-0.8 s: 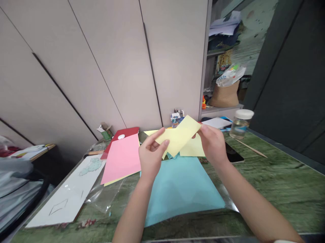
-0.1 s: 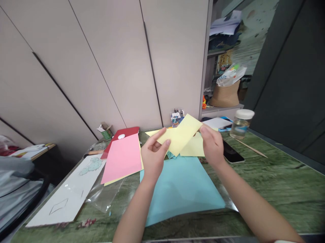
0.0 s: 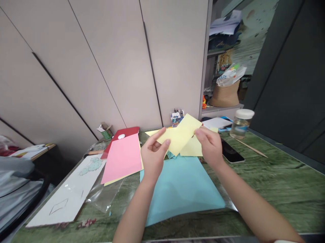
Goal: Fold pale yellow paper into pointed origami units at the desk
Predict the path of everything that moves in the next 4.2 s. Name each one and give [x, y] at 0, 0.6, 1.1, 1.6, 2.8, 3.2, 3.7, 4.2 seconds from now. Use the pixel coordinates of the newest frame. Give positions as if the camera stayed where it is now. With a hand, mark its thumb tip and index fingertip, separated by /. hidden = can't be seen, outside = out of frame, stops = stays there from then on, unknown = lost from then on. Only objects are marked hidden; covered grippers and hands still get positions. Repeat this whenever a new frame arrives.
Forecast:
right hand: [196, 129]/[195, 141] [197, 131]/[192, 143] [190, 135]/[195, 149] [186, 138]/[186, 148] [182, 141]/[183, 152] [179, 142]/[182, 153] [176, 145]/[176, 154] [173, 145]/[173, 155]

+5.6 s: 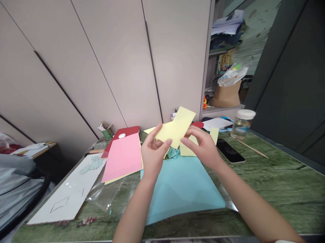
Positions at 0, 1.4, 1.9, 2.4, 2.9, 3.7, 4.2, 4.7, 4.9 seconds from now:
pale yellow paper sheet: [175, 131] [175, 136] [179, 140] [179, 139] [177, 152] [175, 163] [174, 159] [182, 163] [182, 166]
left hand: [171, 139]/[159, 125] [174, 139]/[164, 124] [175, 143]/[166, 125] [173, 145]/[163, 122] [163, 146]/[163, 131] [171, 144]/[170, 148] [168, 142]/[168, 145] [174, 150]/[178, 151] [177, 152]/[179, 156]
right hand: [181, 139]/[183, 142] [190, 133]/[186, 134] [191, 131]/[192, 136] [191, 129]/[191, 135] [182, 139]/[184, 143] [185, 145]/[187, 151] [190, 139]/[187, 144] [182, 148]/[184, 153] [180, 151]/[184, 156]

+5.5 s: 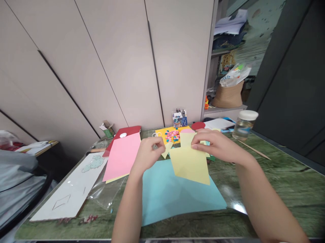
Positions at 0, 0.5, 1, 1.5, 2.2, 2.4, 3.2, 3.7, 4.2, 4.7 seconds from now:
pale yellow paper sheet: [190, 163] [189, 159] [186, 163] [182, 158] [185, 162] [188, 166] [191, 165] [182, 163] [183, 162] [191, 158]
left hand: [161, 149]/[162, 153] [178, 146]/[175, 150] [181, 148]/[176, 154] [173, 145]/[169, 151] [176, 149]/[179, 146] [177, 151]/[181, 152] [180, 147]/[181, 146] [174, 145]/[175, 150] [174, 147]/[176, 150] [165, 147]/[167, 149]
right hand: [193, 145]/[196, 151] [191, 141]/[192, 145] [188, 146]/[189, 150] [200, 141]/[200, 143] [183, 148]/[184, 152] [182, 149]/[183, 154] [187, 144]/[187, 150] [196, 144]/[197, 149] [183, 147]/[181, 145] [191, 141]/[192, 144]

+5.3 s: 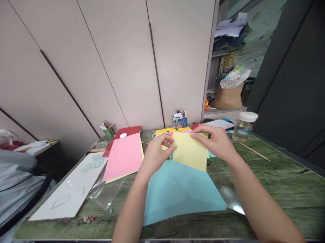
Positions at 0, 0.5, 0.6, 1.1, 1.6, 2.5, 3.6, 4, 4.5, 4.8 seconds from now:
pale yellow paper sheet: [190, 151] [189, 150] [188, 153] [188, 163] [188, 163] [181, 156] [195, 168] [183, 172] [177, 173] [177, 172]
left hand: [175, 147]/[174, 144] [169, 144]/[172, 144] [169, 144]/[172, 145] [170, 147]/[175, 151] [171, 147]/[175, 149] [169, 146]/[174, 147] [180, 151]/[179, 148] [179, 151]/[180, 153] stops
right hand: [192, 134]/[192, 137] [195, 133]/[193, 142] [193, 138]/[192, 150] [185, 145]/[177, 140] [187, 141]/[174, 136] [183, 149]/[172, 135] [185, 144]/[184, 147] [185, 148]/[182, 148] [185, 151]/[182, 152] [185, 150]/[185, 153]

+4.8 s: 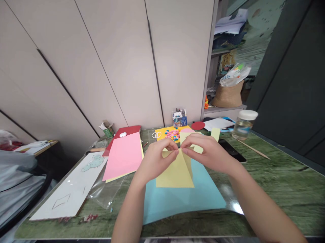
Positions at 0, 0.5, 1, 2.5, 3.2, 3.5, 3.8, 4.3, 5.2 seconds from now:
pale yellow paper sheet: [177, 171] [176, 173] [176, 170] [186, 148] [185, 147] [180, 140] [176, 136] [174, 136] [171, 134]
left hand: [177, 151]/[178, 154] [177, 152]/[178, 155] [174, 147]/[175, 150] [169, 146]/[172, 138] [168, 145]/[172, 141] [164, 138]/[165, 138] [164, 137]/[159, 124] [165, 140]/[164, 131] [165, 140]/[161, 127]
right hand: [184, 149]/[184, 152] [185, 150]/[185, 154] [185, 146]/[187, 149] [201, 124]/[200, 127] [205, 121]/[203, 124] [197, 126]/[196, 120] [195, 129]/[195, 127] [196, 129]/[195, 129] [195, 132]/[199, 137]

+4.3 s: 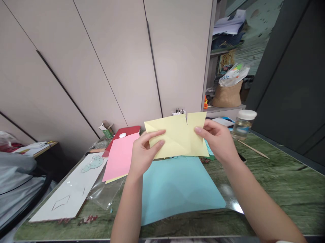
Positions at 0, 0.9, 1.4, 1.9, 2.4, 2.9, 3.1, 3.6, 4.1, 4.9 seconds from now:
pale yellow paper sheet: [173, 136] [170, 134] [168, 133] [161, 128] [159, 124] [161, 127] [165, 130] [171, 137] [172, 137] [174, 140]
pale yellow paper strip: hidden [196, 128] [195, 128] [191, 120] [197, 118] [197, 123] [200, 141] hidden hidden hidden
left hand: [164, 140]/[163, 131] [164, 140]/[160, 127] [164, 140]/[159, 127] [161, 139]/[156, 126] [162, 139]/[154, 124] [162, 142]/[155, 123] [163, 144]/[159, 125] [165, 147]/[165, 131] [165, 147]/[166, 131] [167, 150]/[170, 133]
right hand: [195, 129]/[194, 129] [194, 132]/[197, 136] [194, 131]/[198, 136] [189, 136]/[187, 130] [190, 134]/[190, 136] [201, 131]/[201, 129] [205, 133]/[205, 129] [192, 141]/[192, 144] [192, 140]/[193, 143] [195, 142]/[196, 143]

